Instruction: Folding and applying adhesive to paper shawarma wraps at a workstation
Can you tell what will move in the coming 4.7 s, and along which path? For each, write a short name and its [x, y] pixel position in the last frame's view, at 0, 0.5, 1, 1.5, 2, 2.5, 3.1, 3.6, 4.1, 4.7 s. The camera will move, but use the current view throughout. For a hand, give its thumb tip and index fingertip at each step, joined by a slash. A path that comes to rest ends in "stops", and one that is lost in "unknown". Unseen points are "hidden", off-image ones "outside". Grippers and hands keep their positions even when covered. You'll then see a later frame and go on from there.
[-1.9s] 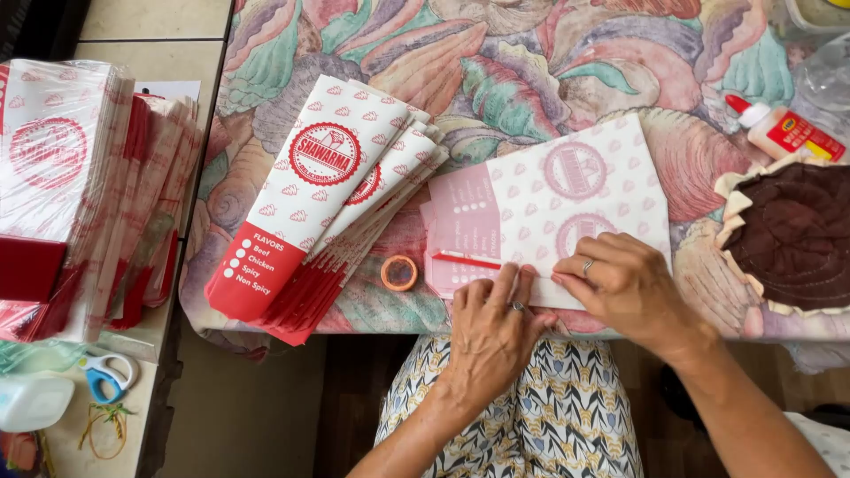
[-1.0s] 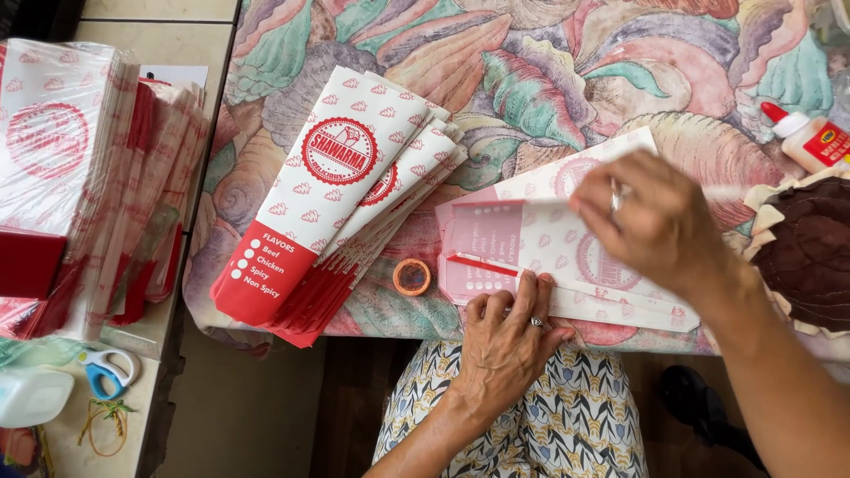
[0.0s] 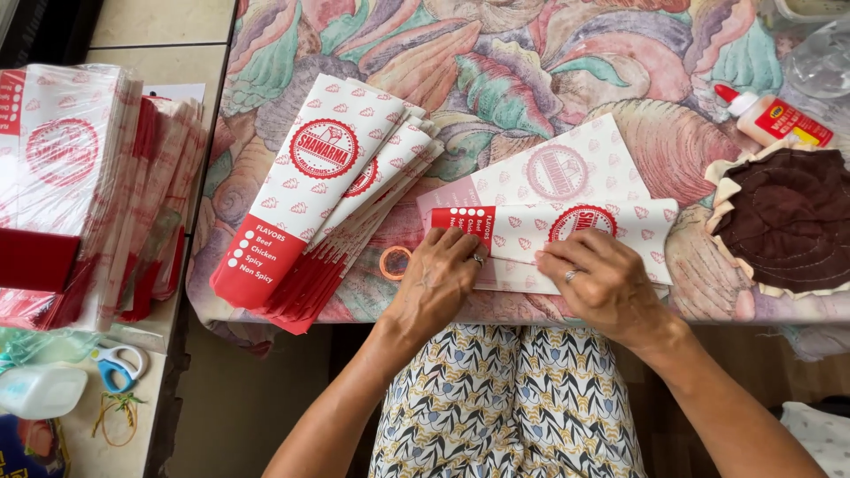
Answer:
small orange ring-shaped roll: [394, 263] [394, 263] [394, 263] [394, 263] [394, 263] [394, 267] [520, 240] [633, 217] hidden hidden
left hand: [468, 263]/[473, 267] [468, 258]/[467, 264] [481, 261]/[487, 254] [480, 258]/[521, 252] [559, 351]/[556, 261] [551, 330]/[551, 274] [549, 323]/[551, 273] [552, 333]/[556, 265] [546, 332]/[555, 276] [547, 327]/[557, 272]
right hand: [548, 263]/[544, 261] [622, 276]/[614, 274] [619, 273]/[618, 277] [641, 288]/[637, 292] [614, 304]/[617, 286] [387, 284]/[400, 282] [446, 229]/[437, 217] [640, 235]/[637, 215] [471, 231]/[461, 217] [446, 229]/[440, 216]

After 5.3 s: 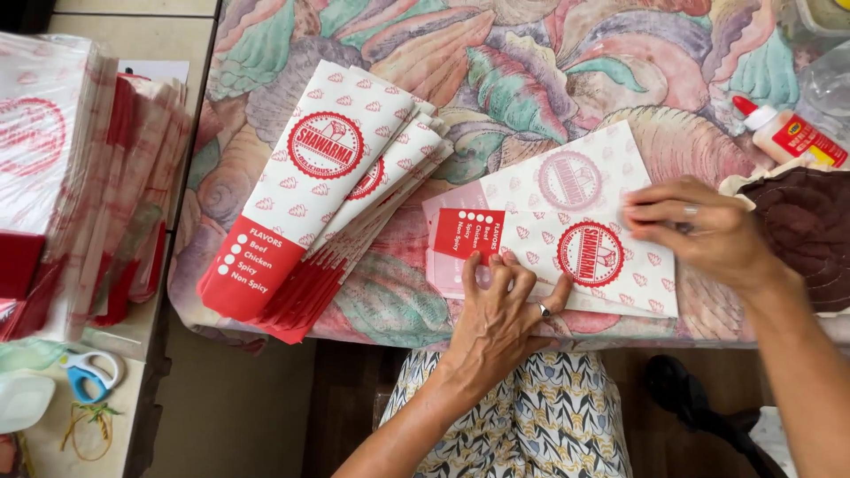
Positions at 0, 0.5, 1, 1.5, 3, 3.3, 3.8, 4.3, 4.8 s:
small orange ring-shaped roll: [630, 216] [667, 225] [706, 234] stops
red and white paper shawarma wrapper: [560, 252] [561, 255] [564, 258] [568, 238] [297, 192] stops
red and white paper shawarma wrapper: [555, 195] [555, 195] [555, 195] [555, 195] [563, 235] [562, 232] [568, 229] stops
left hand: [561, 348]/[568, 274] [556, 346]/[568, 274] [511, 292]/[570, 270] [508, 234]/[578, 213] [454, 307]/[443, 235] [455, 306]/[443, 227] stops
right hand: [631, 237]/[628, 216] [508, 229]/[499, 216] [693, 238]/[696, 221] [690, 239]/[697, 224] [646, 318]/[674, 272] [646, 317]/[672, 277] [650, 318]/[670, 293] [655, 316]/[667, 303] [656, 319]/[674, 300]

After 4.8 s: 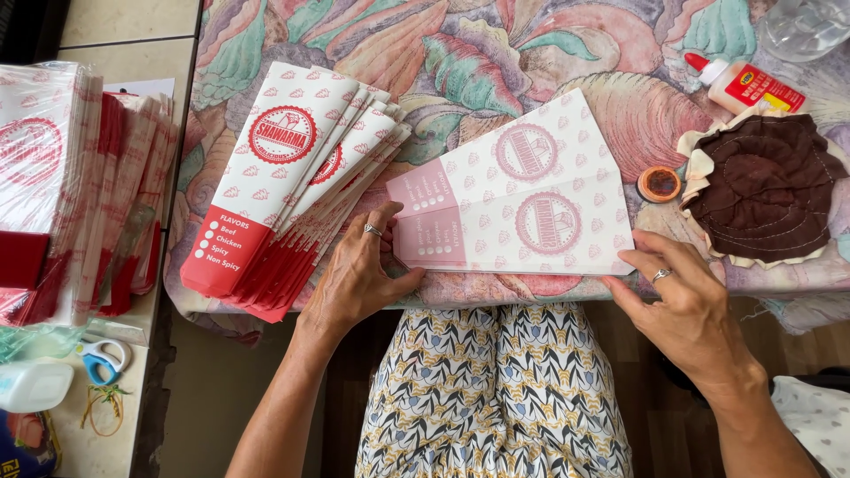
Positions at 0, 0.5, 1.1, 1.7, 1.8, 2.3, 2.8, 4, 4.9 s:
left hand: [419, 275]/[399, 204] [419, 268]/[403, 240] [427, 269]/[407, 242] [426, 271]/[407, 239] [425, 268]/[408, 238] [422, 263]/[409, 239] [424, 263]/[409, 240] [412, 259]/[408, 255] [417, 248]/[407, 250]
right hand: [611, 274]/[624, 254] [613, 274]/[618, 262] [496, 269]/[494, 265] [489, 263]/[490, 263] [488, 262]/[490, 263] [486, 265]/[488, 262] [483, 260]/[486, 261] [466, 262]/[469, 261] [477, 248]/[475, 246]

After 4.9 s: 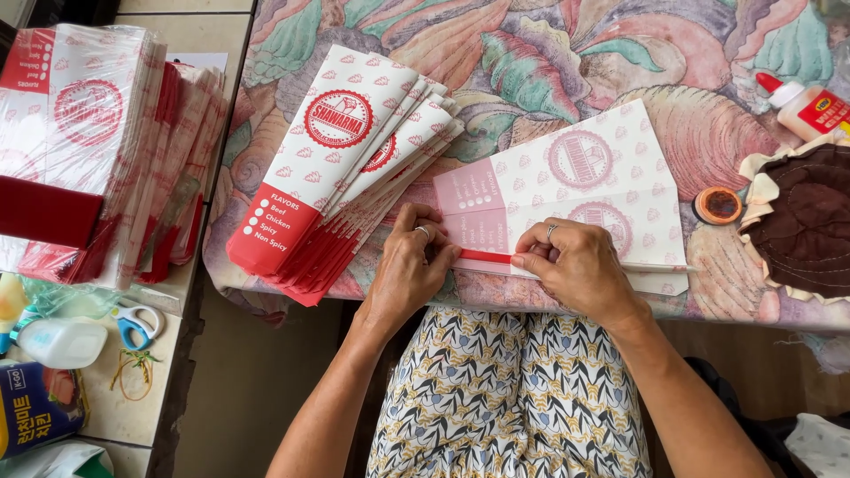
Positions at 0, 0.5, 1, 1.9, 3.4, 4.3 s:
left hand: [460, 249]/[449, 250] [454, 248]/[454, 247] [464, 299]/[489, 268] [528, 333]/[530, 264] [544, 352]/[545, 264] [544, 348]/[551, 267]
right hand: [521, 255]/[520, 253] [522, 258]/[521, 255] [545, 267]/[545, 268] [568, 273]/[580, 274] [616, 276]/[624, 272] [647, 278]/[654, 277]

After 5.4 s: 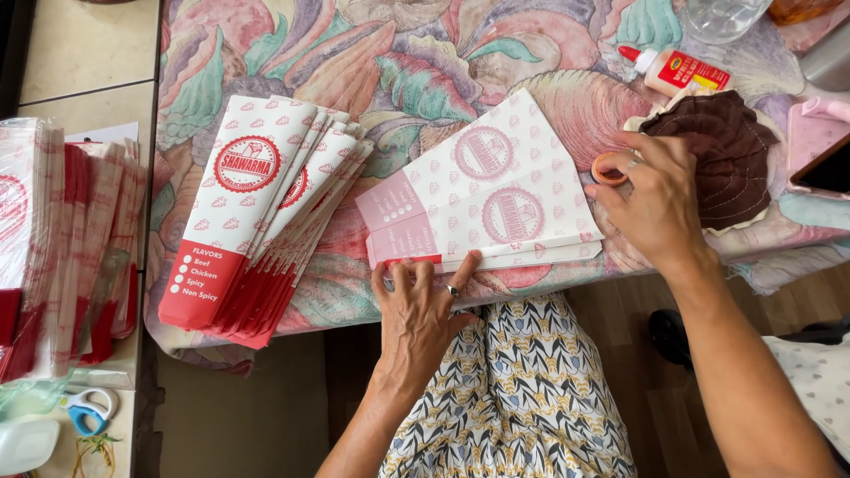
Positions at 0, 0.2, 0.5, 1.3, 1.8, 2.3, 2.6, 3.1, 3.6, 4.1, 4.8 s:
small orange ring-shaped roll: [610, 169] [587, 185] [537, 247] [520, 253] [509, 257] [463, 254] [443, 252] [452, 266] hidden hidden [331, 263]
left hand: [476, 322]/[475, 251] [475, 320]/[474, 251] [467, 316]/[472, 251] [465, 310]/[473, 252] [462, 306]/[448, 256] [460, 304]/[441, 243] [462, 308]/[437, 246] [475, 302]/[445, 262] [461, 274]/[456, 248] [428, 278]/[416, 256] [416, 285]/[429, 269]
right hand: [593, 191]/[600, 167] [566, 192]/[577, 183] [525, 259]/[527, 246] [552, 255]/[556, 243] [495, 273]/[490, 256] [454, 275]/[446, 225] [459, 275]/[454, 229] [512, 264]/[512, 251] [510, 261]/[510, 250] [513, 263]/[516, 249] [510, 254]/[511, 248]

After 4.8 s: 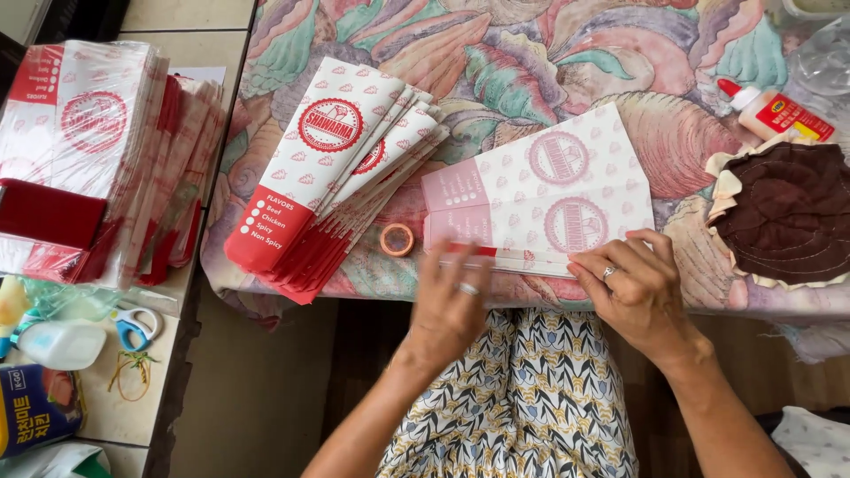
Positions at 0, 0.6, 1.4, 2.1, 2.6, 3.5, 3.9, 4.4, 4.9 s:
red and white paper shawarma wrapper: [545, 199] [545, 184] [544, 187] [554, 202] [560, 205] [559, 212] [554, 218] [545, 217] [543, 218]
left hand: [472, 276]/[491, 264] [543, 290]/[537, 272] [555, 284]/[528, 231] [550, 274]/[525, 235] [463, 233]/[466, 241] [464, 216]/[466, 227] [466, 235]/[467, 242] [447, 239]/[478, 228] [467, 239]/[454, 248]
right hand: [572, 265]/[575, 260] [568, 237]/[578, 248] [539, 132]/[542, 123] [534, 232]/[534, 226] [538, 232]/[535, 234] [603, 253]/[603, 253] [607, 245]/[602, 249] [621, 260]/[614, 259] [614, 261]/[614, 257]

